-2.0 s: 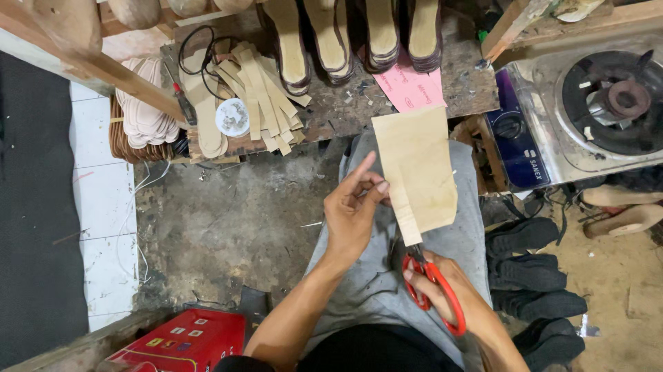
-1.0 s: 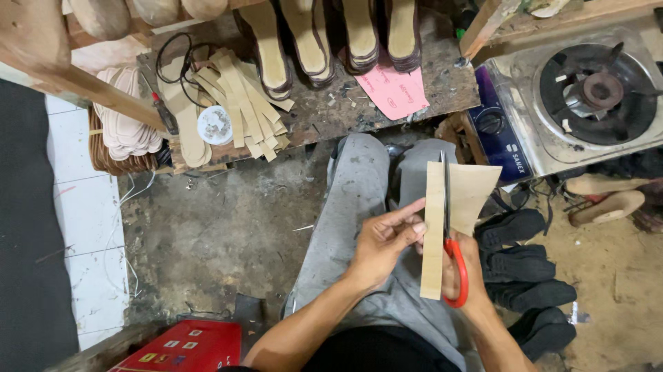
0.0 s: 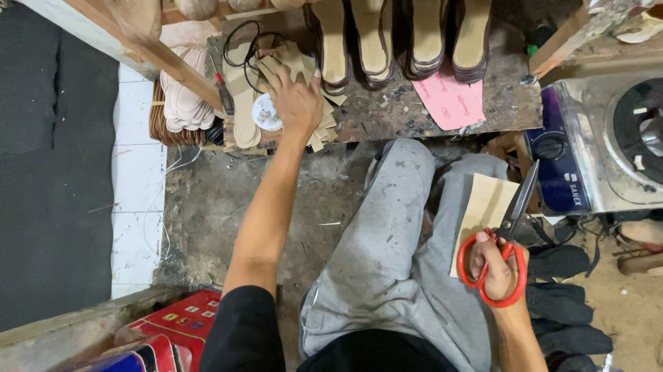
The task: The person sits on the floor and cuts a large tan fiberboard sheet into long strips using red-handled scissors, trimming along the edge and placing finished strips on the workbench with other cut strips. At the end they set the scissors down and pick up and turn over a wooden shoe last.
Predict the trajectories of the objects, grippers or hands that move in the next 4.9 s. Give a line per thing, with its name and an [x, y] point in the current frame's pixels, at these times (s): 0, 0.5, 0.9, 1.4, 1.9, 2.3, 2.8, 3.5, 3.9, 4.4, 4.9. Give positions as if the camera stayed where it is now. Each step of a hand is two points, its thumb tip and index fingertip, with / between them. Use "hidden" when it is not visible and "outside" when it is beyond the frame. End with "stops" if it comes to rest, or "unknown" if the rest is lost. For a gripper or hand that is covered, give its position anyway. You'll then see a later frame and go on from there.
red-handled scissors: [503, 240] [504, 247] [494, 265] [439, 271] [447, 267] [451, 273] [477, 266] [490, 244] [497, 256] [445, 272] [447, 265]
tan fiberboard sheet: [484, 217] [485, 214] [442, 173] [439, 166] [457, 192] [441, 196] [498, 217] [499, 198] [513, 207] [447, 151] [446, 166]
tan fiberboard strip: hidden hidden hidden hidden hidden hidden [457, 250] [303, 79] [314, 85] stops
left hand: [317, 76]/[302, 71] [458, 223]/[458, 207] [425, 187]/[418, 161] [418, 187]/[405, 150] [435, 212]/[424, 176] [418, 195]/[413, 190] [460, 223]/[454, 217] [328, 92]/[302, 59] [483, 233]/[484, 220] [430, 184]/[419, 144] [432, 200]/[424, 160]
right hand: [480, 236]/[483, 256] [480, 244]/[480, 260] [469, 262]/[468, 271] [419, 267]/[424, 278] [429, 263]/[433, 277] [437, 277]/[443, 287] [464, 271]/[457, 262] [468, 242]/[472, 260] [474, 254]/[474, 266] [427, 268]/[434, 259] [431, 260]/[440, 280]

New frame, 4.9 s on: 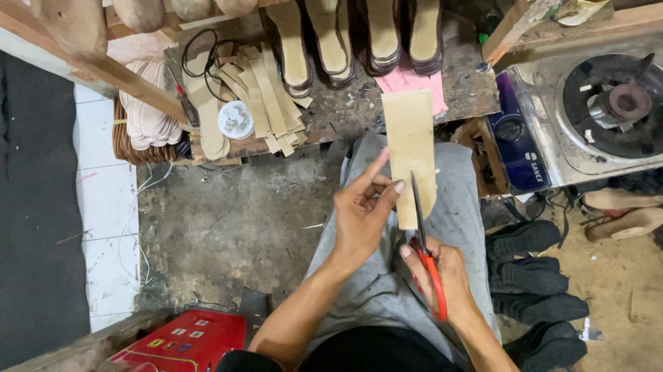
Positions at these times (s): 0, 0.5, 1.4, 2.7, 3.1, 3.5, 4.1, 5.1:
red-handled scissors: [424, 253] [427, 256] [440, 252] [464, 225] [488, 241] [472, 253] [482, 295] [523, 251]
tan fiberboard sheet: [410, 157] [418, 183] [432, 201] [459, 182] [442, 176] [444, 199] [393, 157] [498, 202]
tan fiberboard strip: hidden hidden [421, 224] [279, 92] [279, 92] [279, 92] [279, 92] hidden
left hand: [401, 191]/[389, 153] [412, 198]/[404, 185] [416, 191]/[409, 196] [363, 119]/[365, 110] [445, 183]/[448, 181] [444, 202]/[449, 206] [400, 169]/[407, 169] [434, 218]/[442, 190]
right hand: [408, 250]/[419, 268] [408, 253]/[423, 261] [422, 255]/[421, 253] [448, 224]/[448, 238] [465, 236]/[468, 259] [462, 272]/[468, 283] [463, 335]/[440, 305] [478, 246]/[479, 243]

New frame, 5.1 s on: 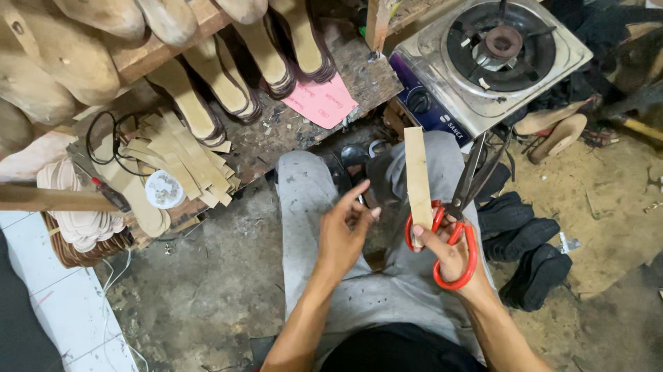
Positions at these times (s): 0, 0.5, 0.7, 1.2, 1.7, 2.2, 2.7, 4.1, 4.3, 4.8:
red-handled scissors: [454, 217] [400, 237] [390, 246] [397, 247] [395, 256] [402, 249] [397, 232] [353, 71] stops
tan fiberboard sheet: [417, 181] [353, 170] [348, 169] [361, 181] [359, 209] [377, 230] [377, 230] [191, 162] stops
left hand: [372, 216]/[369, 188] [354, 201]/[346, 177] [352, 202]/[343, 176] [363, 212]/[353, 186] [353, 208]/[343, 183] [368, 227]/[360, 201] [361, 225]/[353, 200] [276, 208]/[257, 187] [308, 226]/[272, 199] [324, 236]/[293, 208]
right hand: [416, 228]/[417, 224] [382, 249]/[383, 245] [372, 259]/[379, 245] [378, 249]/[384, 255] [379, 262]/[382, 262] [383, 255]/[379, 257] [374, 233]/[374, 242] [321, 210]/[314, 168] [331, 207]/[329, 164] [370, 231]/[374, 189]

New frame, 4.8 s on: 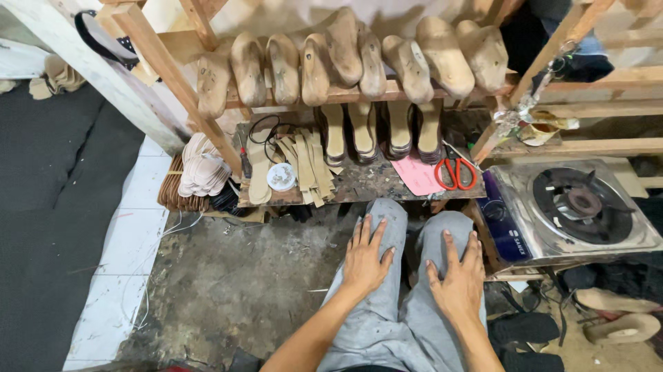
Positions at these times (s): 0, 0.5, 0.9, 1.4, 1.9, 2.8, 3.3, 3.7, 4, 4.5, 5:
left hand: [392, 250]/[382, 218] [392, 255]/[384, 224] [350, 214]/[343, 193] [338, 185]/[335, 162] [334, 182]/[323, 165] [383, 229]/[376, 198] [384, 231]/[377, 199] [402, 232]/[400, 225] [412, 235]/[409, 231] [409, 231]/[407, 233] [406, 223]/[412, 218]
right hand: [429, 264]/[448, 231] [435, 260]/[453, 230] [420, 241]/[434, 212] [409, 228]/[421, 203] [408, 227]/[419, 203] [404, 212]/[422, 184] [433, 212]/[439, 196] [418, 233]/[419, 218] [430, 223]/[431, 206] [435, 221]/[440, 202] [445, 222]/[444, 205]

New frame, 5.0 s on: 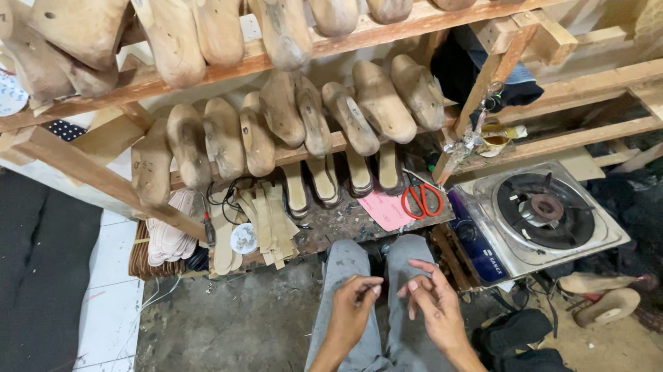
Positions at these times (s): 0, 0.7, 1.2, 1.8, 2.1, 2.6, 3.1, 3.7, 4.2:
blue denim cap: [502, 74] [502, 74] [533, 57] [523, 68] [521, 60] [577, 54] [559, 47] [514, 81] [514, 81]
left hand: [376, 290]/[381, 282] [374, 282]/[355, 253] [375, 281]/[355, 251] [377, 281]/[358, 251] [375, 281]/[356, 249] [376, 282]/[356, 251] [376, 285]/[357, 256] [378, 283]/[353, 252] [327, 195]/[306, 170]
right hand: [413, 284]/[410, 263] [524, 134]/[552, 89] [554, 37]/[556, 24] [507, 83]/[513, 49] [501, 72]/[524, 47] [550, 98]/[616, 57] [534, 76]/[612, 36] [425, 256]/[445, 225] [418, 309]/[443, 272]

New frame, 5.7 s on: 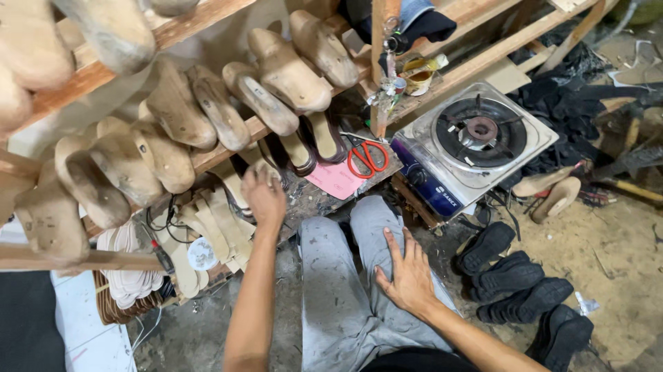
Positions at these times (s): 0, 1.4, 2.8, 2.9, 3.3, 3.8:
left hand: [276, 172]/[265, 159] [327, 246]/[309, 224] [327, 76]/[283, 55] [327, 68]/[287, 48] [345, 216]/[325, 187] [334, 253]/[319, 229]
right hand: [377, 270]/[389, 226] [355, 231]/[364, 197] [376, 221]/[387, 191] [377, 223]/[389, 191] [371, 208]/[386, 178] [294, 75]/[295, 33]

